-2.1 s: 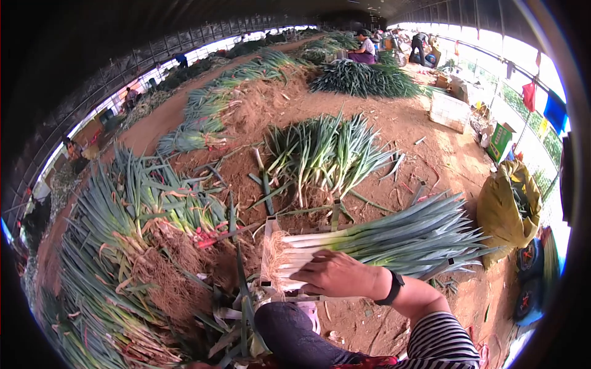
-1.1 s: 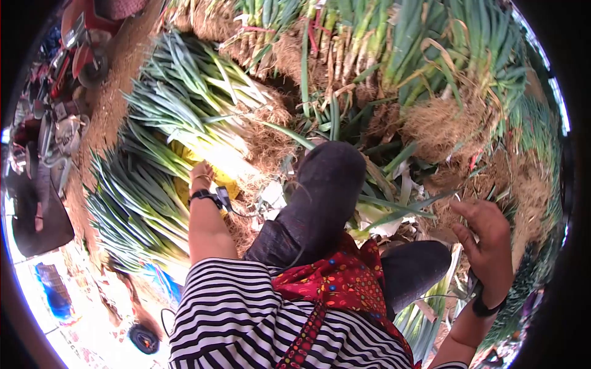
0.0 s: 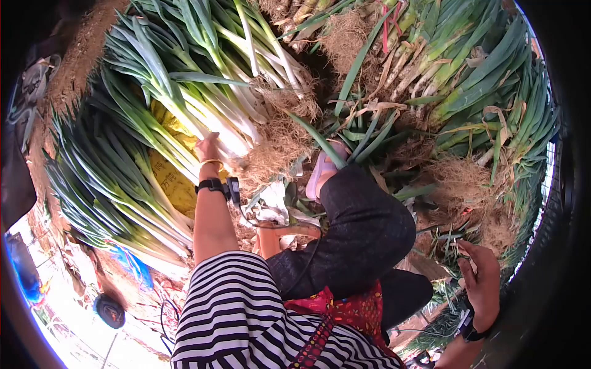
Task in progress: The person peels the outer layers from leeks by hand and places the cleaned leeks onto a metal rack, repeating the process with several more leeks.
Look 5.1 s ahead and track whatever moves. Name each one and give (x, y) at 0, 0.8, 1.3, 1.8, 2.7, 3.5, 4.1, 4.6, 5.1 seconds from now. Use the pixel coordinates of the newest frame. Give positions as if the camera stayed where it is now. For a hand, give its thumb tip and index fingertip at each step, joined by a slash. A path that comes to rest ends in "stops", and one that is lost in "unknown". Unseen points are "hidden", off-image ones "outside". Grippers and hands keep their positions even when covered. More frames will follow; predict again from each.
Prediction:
bunch of peeled leeks: (189, 116) (170, 93) (206, 158) outside outside outside (511, 323) (440, 367) (417, 335)
left hand: (217, 133)/(214, 134) (217, 130)/(222, 135) (261, 117)/(270, 117) (449, 274)/(457, 248) (451, 316)/(459, 308) (466, 325)/(483, 301) (501, 338)/(510, 331) (433, 344)/(437, 345) (407, 309)/(407, 309)
right hand: (463, 262)/(465, 245) (464, 279)/(468, 263) (455, 300)/(462, 293) (463, 340)/(482, 316) (450, 343)/(468, 328) (472, 368)/(475, 368) (453, 344)/(467, 342) outside (382, 345)/(378, 342)

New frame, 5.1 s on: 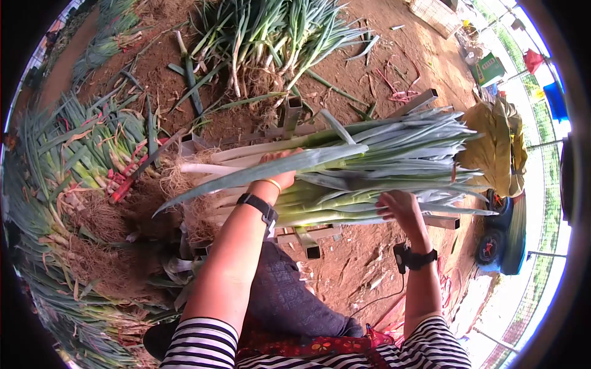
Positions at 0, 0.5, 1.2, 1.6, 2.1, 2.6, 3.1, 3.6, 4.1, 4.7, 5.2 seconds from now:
bunch of peeled leeks: (312, 175) (320, 173) (324, 171) (337, 168) (338, 167) (329, 168) (309, 170) (300, 167) (303, 162) (301, 161) (298, 166)
left hand: (291, 167)/(295, 153) (287, 172)/(291, 164) (287, 172)/(297, 158) (287, 173)/(297, 159) (292, 185)/(294, 161) (277, 189)/(266, 169) (266, 193)/(252, 176) (253, 183)/(248, 171) (276, 189)/(263, 170) (265, 189)/(254, 171) (263, 190)/(253, 158)
right hand: (382, 194)/(379, 195) (292, 154)/(294, 136) (404, 117)/(406, 106) (380, 138)/(401, 142) (465, 155)/(473, 144) (437, 190)/(439, 190) (391, 208)/(394, 180) (354, 153)/(341, 127) (370, 137)/(357, 120) (344, 148)/(338, 133) (329, 158)/(324, 141)

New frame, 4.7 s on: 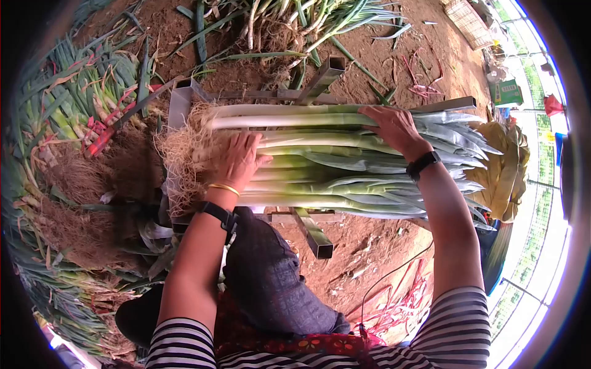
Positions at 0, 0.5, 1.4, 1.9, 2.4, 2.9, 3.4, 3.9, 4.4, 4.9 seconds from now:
bunch of peeled leeks: (319, 134) (314, 140) (300, 141) (300, 141) (300, 141) hidden hidden hidden hidden hidden
left hand: (270, 159)/(260, 136) (267, 159)/(262, 120) (247, 162)/(239, 133) (175, 255)/(166, 228) (153, 355)/(154, 353) (187, 329)/(198, 336) (176, 341)/(180, 342) outside outside (165, 209)/(165, 190)
right hand: (369, 130)/(366, 112) (352, 138)/(349, 117) (367, 153)/(369, 122) (364, 143)/(364, 119) (245, 227)/(241, 202) (141, 324)/(139, 305) (122, 354)/(115, 338) unknown

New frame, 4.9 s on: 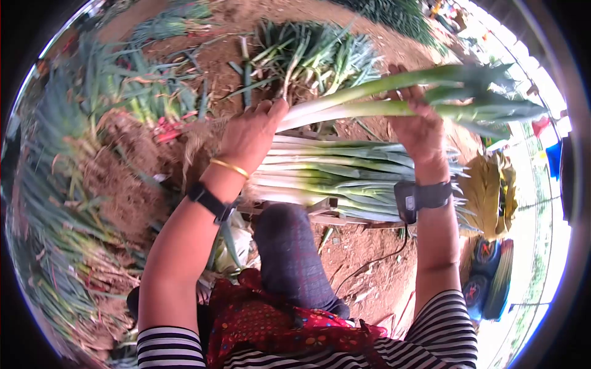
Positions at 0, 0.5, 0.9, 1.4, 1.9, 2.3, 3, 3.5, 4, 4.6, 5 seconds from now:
pair of peeled leeks: (358, 100) (336, 136) (331, 129) (336, 127) (330, 135) (342, 145) (346, 142) stops
left hand: (272, 124)/(280, 112) (279, 131)/(288, 125) (267, 136)/(277, 127) (324, 159)/(324, 148) (319, 164)/(322, 154) (292, 158)/(285, 145) (287, 155)/(284, 144) (286, 156)/(284, 141) (288, 157)/(285, 135) (195, 215)/(188, 196) (173, 269)/(163, 254)
right hand: (419, 106)/(398, 73) (351, 166)/(353, 144) (359, 148)/(355, 124) (366, 140)/(361, 120) (348, 149)/(349, 132) (342, 156)/(348, 146) (399, 152)/(409, 154) (432, 169)/(442, 180) (374, 126)/(377, 121) (319, 182)/(318, 166) (263, 251)/(275, 213)

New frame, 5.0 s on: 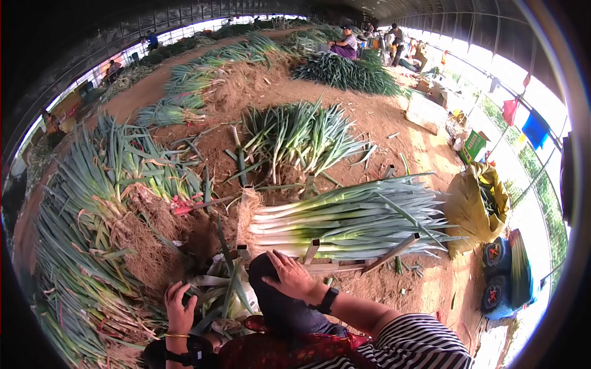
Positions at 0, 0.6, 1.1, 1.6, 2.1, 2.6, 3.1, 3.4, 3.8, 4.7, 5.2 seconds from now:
single leek with roots: hidden hidden hidden hidden hidden hidden (93, 280) (93, 280) (93, 280) (70, 247) (104, 264)
left hand: (194, 299)/(187, 287) (184, 323)/(175, 306) (188, 298)/(182, 283) (166, 278)/(165, 271) (159, 268)/(160, 264) (150, 272)/(151, 267) (133, 275)/(133, 270) (122, 287)/(123, 284) (131, 261)/(132, 259) (80, 267)/(88, 262) (140, 291)/(143, 283)
right hand: (265, 279)/(271, 251) (269, 281)/(264, 265) (240, 293)/(235, 287) (239, 269)/(236, 264) (234, 273)/(234, 270) (245, 295)/(240, 288) (252, 276)/(244, 269) (239, 246)/(228, 235) (151, 234)/(141, 227) (161, 280)/(158, 272) (147, 301)/(147, 283)

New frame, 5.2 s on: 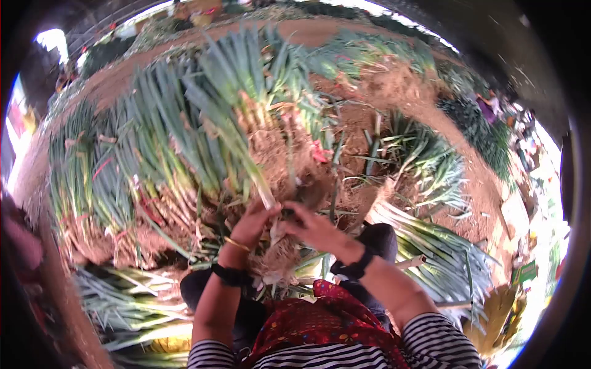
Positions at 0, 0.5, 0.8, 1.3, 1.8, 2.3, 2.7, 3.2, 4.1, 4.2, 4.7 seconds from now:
single leek with roots: (244, 159) (253, 184) (279, 195) (184, 176) (277, 203) (275, 227) (213, 216) (187, 213) (245, 217) (249, 214) (243, 240)
withered outer leek leaf: hidden hidden hidden hidden hidden (280, 186) (334, 176) hidden hidden hidden hidden
long green leek leaf: hidden hidden hidden hidden hidden hidden hidden (132, 175) (206, 177) (218, 153) (344, 173)
left hand: (273, 211)/(276, 203) (227, 174)/(247, 176) (235, 153)/(260, 165) (155, 132)/(171, 131) (202, 195)/(229, 170) (238, 215)/(252, 202) (198, 199)/(193, 187) (171, 193)/(162, 180) (257, 214)/(234, 190) (267, 217)/(247, 193) (182, 233)/(226, 196)
right hand: (284, 227)/(288, 207) (319, 285)/(313, 247) (343, 277)/(344, 246) (372, 287)/(364, 270) (309, 247)/(319, 211) (306, 221)/(303, 215) (343, 219)/(340, 222) (341, 250)/(339, 250) (289, 223)/(283, 212) (293, 223)/(288, 217) (340, 200)/(334, 205)

